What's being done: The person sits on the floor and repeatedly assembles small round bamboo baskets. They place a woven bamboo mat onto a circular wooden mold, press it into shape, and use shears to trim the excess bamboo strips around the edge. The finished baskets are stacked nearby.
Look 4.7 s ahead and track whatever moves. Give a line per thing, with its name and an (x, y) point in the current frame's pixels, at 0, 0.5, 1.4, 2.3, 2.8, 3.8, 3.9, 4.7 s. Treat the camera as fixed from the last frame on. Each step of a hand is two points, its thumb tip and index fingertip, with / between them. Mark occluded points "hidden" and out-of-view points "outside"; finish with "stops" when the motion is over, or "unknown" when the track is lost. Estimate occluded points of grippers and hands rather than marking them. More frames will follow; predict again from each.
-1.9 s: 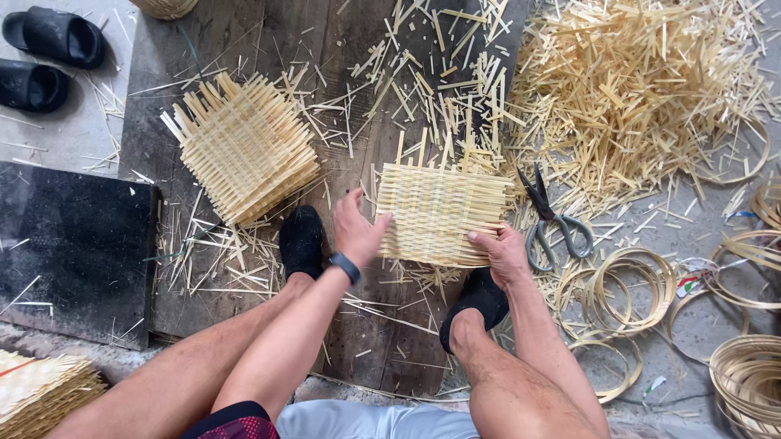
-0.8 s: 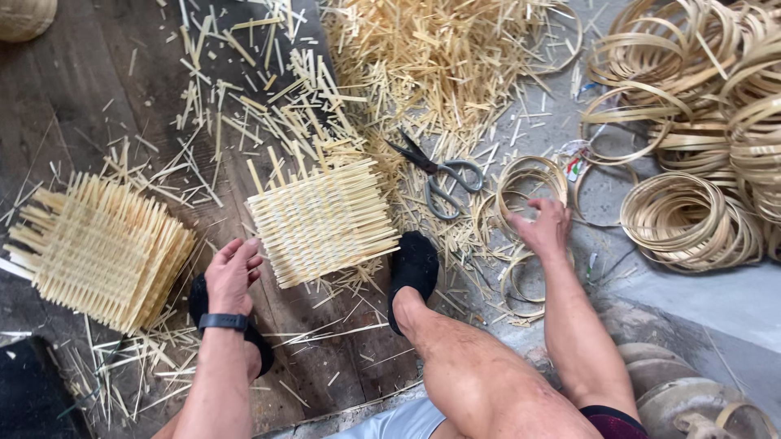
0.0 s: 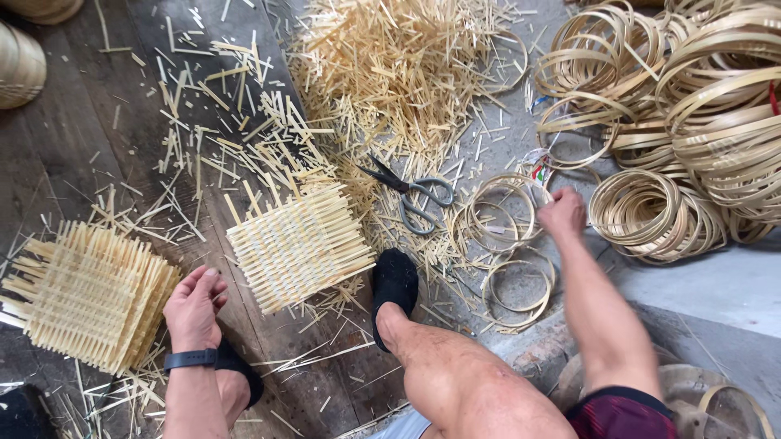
thin bamboo ring: (512, 210) (408, 264) (291, 287) (285, 248) (304, 242) (306, 232) stops
left hand: (212, 270)/(207, 266) (343, 231)/(354, 215) (188, 269)/(222, 280) (210, 246)/(221, 245) (259, 259)/(254, 254) (261, 249)/(257, 250) (260, 248)/(255, 249) (277, 206)/(275, 205)
right hand: (551, 202)/(551, 198) (384, 231)/(383, 214) (267, 245)/(280, 225) (314, 229)/(318, 222) (334, 223)/(336, 217) (335, 218)/(339, 213) (335, 218)/(339, 214) (314, 271)/(323, 283)

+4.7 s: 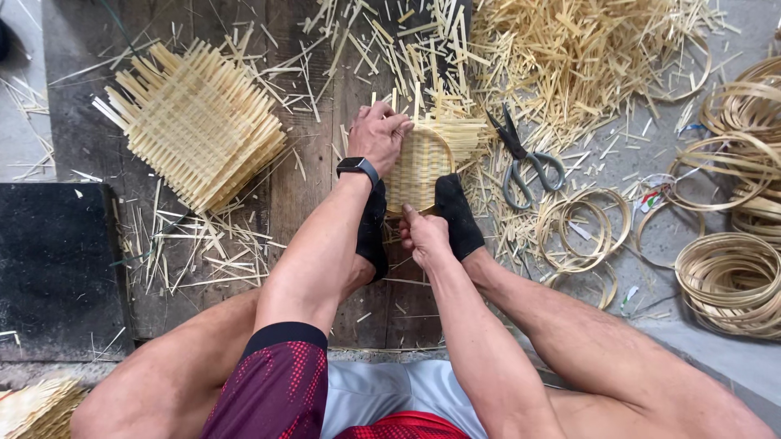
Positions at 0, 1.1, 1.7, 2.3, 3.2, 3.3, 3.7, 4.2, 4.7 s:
woven bamboo mat: (421, 166) (416, 171) (407, 175) (401, 184) (405, 170) (399, 173) (411, 152) (413, 151) (425, 178)
thin bamboo ring: (412, 168) (411, 170) (408, 170) (403, 176) (405, 177) (400, 181) (408, 172) (414, 166) (424, 179)
round wooden mold with block handle: hidden hidden hidden hidden (405, 173) (400, 181) (403, 166) (412, 162) (426, 180)
left hand: (412, 128)/(407, 126) (403, 124)/(400, 124) (400, 126)/(398, 126) (362, 160)/(356, 163) (396, 213)/(403, 206) (391, 223)/(396, 219) (444, 199)/(452, 186) (451, 207)/(467, 192) (427, 216)/(418, 160)
right hand: (404, 206)/(406, 220) (401, 208)/(399, 222) (418, 124)/(420, 128) (364, 134)/(385, 138) (497, 181)/(498, 164) (451, 193)/(457, 165) (396, 200)/(392, 168) (411, 167)/(425, 142) (495, 173)/(516, 155)

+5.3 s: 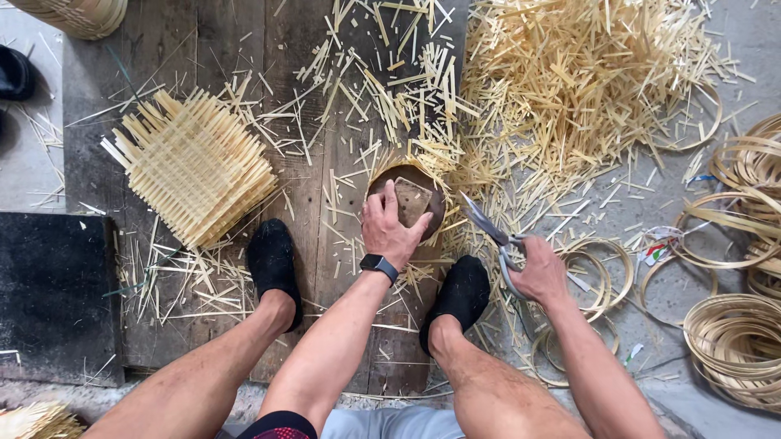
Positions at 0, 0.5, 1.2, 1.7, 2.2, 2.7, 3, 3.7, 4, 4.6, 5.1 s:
woven bamboo mat: (409, 195) (421, 202) (422, 209) (418, 214) (415, 214) (411, 214) (416, 212) (415, 215) stops
thin bamboo ring: (405, 201) (417, 210) (419, 215) (417, 218) (415, 217) (410, 218) (415, 215) (414, 217) stops
round wooden mold with block handle: (406, 202) (418, 210) (422, 215) (420, 218) (418, 219) (414, 218) (418, 217) (418, 219) stops
large shears with grey handles: (503, 241) (485, 219) (479, 204) (474, 206) (474, 206) (479, 207) (471, 202) (479, 222) (486, 219) (477, 210) (471, 205)
left hand: (427, 216)/(388, 179) (437, 228)/(400, 187) (425, 237)/(423, 186) (440, 240)/(412, 183) (431, 244)/(412, 185) (402, 252)/(425, 186) (428, 243)/(404, 188) (423, 246)/(407, 189) (424, 247)/(408, 190) (403, 245)/(434, 206) (436, 251)/(426, 198)
right hand: (503, 259)/(521, 242) (499, 231)/(508, 228) (481, 219)/(508, 209) (474, 225)/(500, 205) (474, 220)/(502, 212) (496, 214)/(507, 215) (474, 219)/(499, 204) (473, 239)/(503, 224) (497, 227)/(510, 224) (481, 226)/(506, 210) (473, 221)/(500, 208)

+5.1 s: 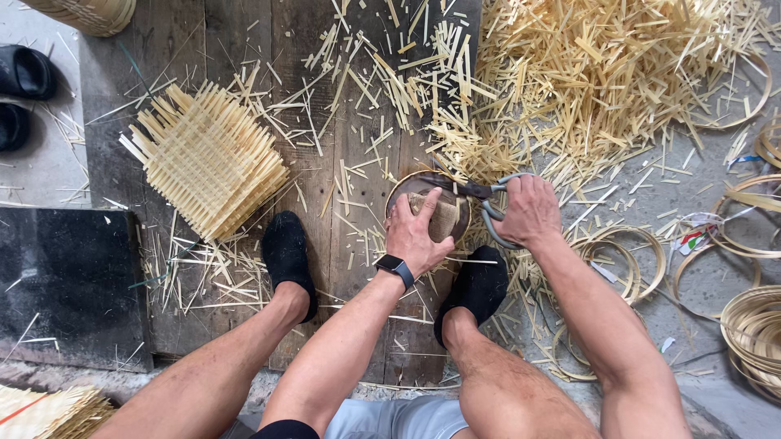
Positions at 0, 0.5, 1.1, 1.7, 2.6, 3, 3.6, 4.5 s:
woven bamboo mat: (428, 210) (430, 213) (425, 219) (430, 211) (433, 216) (434, 221) (439, 219) (455, 221)
thin bamboo ring: (428, 211) (430, 215) (425, 221) (430, 211) (433, 216) (434, 221) (439, 219) (455, 221)
round wooden mold with block handle: (431, 213) (432, 217) (427, 225) (429, 214) (429, 220) (427, 222) (434, 215) (441, 242)
large shears with grey handles: (486, 193) (484, 191) (478, 195) (547, 173) stops
left hand: (449, 242)/(437, 187) (433, 252)/(446, 204) (417, 264)/(442, 229) (438, 220)/(410, 193) (414, 186)/(409, 175) (392, 223)/(389, 224) (402, 238)/(403, 240) (423, 225)/(431, 209)
right hand: (489, 209)/(517, 195) (496, 210)/(516, 188) (484, 210)/(512, 191) (537, 208)/(573, 182) (458, 199)/(465, 199) (460, 233)/(458, 232) (466, 238)/(461, 235) (464, 238)/(465, 205)

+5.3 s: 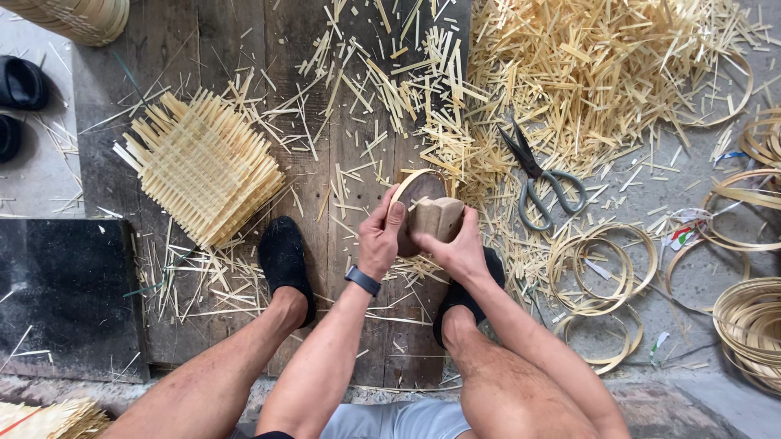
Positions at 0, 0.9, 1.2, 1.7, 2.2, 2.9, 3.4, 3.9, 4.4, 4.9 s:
woven bamboo mat: (415, 201) outside outside stops
thin bamboo ring: (416, 205) outside outside stops
round wooden mold with block handle: (430, 216) (490, 232) (441, 223) (405, 205) (400, 201) (400, 201) (400, 201) hidden hidden hidden
woven bamboo mat: (204, 168) (204, 168) (204, 168) (196, 163) (157, 137) (212, 162) (145, 123) (406, 209) stops
woven bamboo mat: hidden hidden hidden hidden (216, 159) (236, 163) (227, 168) stops
left hand: (400, 207)/(396, 186) (421, 122)/(409, 105) (414, 214)/(427, 224) (265, 193)/(227, 159) (183, 169)/(183, 162) (266, 217)/(231, 186) (180, 179)/(165, 156) (380, 261)/(388, 237) (367, 209)/(361, 203) (365, 205)/(351, 196)
right hand: (419, 236)/(455, 208) (501, 242)/(504, 225) (476, 222)/(451, 211) (444, 221)/(438, 225) (455, 230)/(446, 234) (459, 233)/(452, 235) (461, 223)/(451, 224) (447, 214)/(451, 201) stops

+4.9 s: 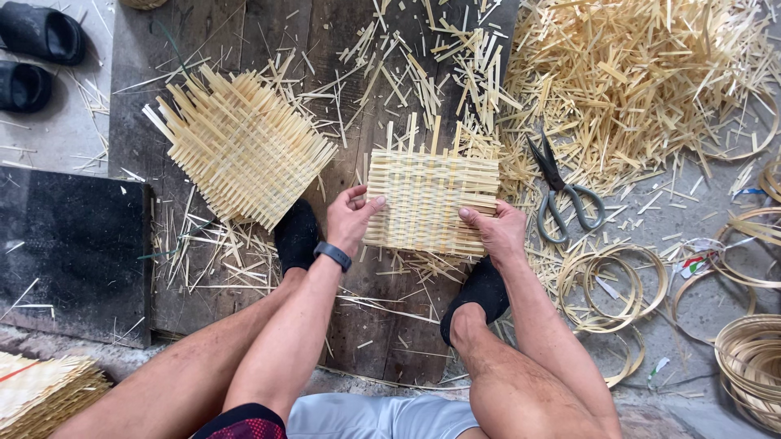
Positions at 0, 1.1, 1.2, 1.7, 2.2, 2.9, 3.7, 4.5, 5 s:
woven bamboo mat: (431, 201) (437, 200) (442, 202) (470, 207) stops
thin bamboo ring: (620, 284) (620, 284) (620, 284) (637, 279) (649, 275) (603, 388) (512, 320) (489, 294) (476, 254)
left hand: (381, 201)/(366, 191) (419, 246)/(416, 247) (420, 248)/(416, 246) (441, 267)/(434, 259) (444, 269)/(441, 262) (516, 217)/(522, 220) (466, 163)/(466, 203) (419, 146)/(392, 190) (392, 130)/(389, 177)
right hand: (462, 211)/(467, 201) (466, 213)/(475, 201) (488, 210)/(502, 203) (596, 300)/(604, 296) (646, 300)/(659, 304) (560, 246)/(580, 237) (493, 198)/(521, 190) (518, 187)/(535, 227) (547, 165)/(538, 209)

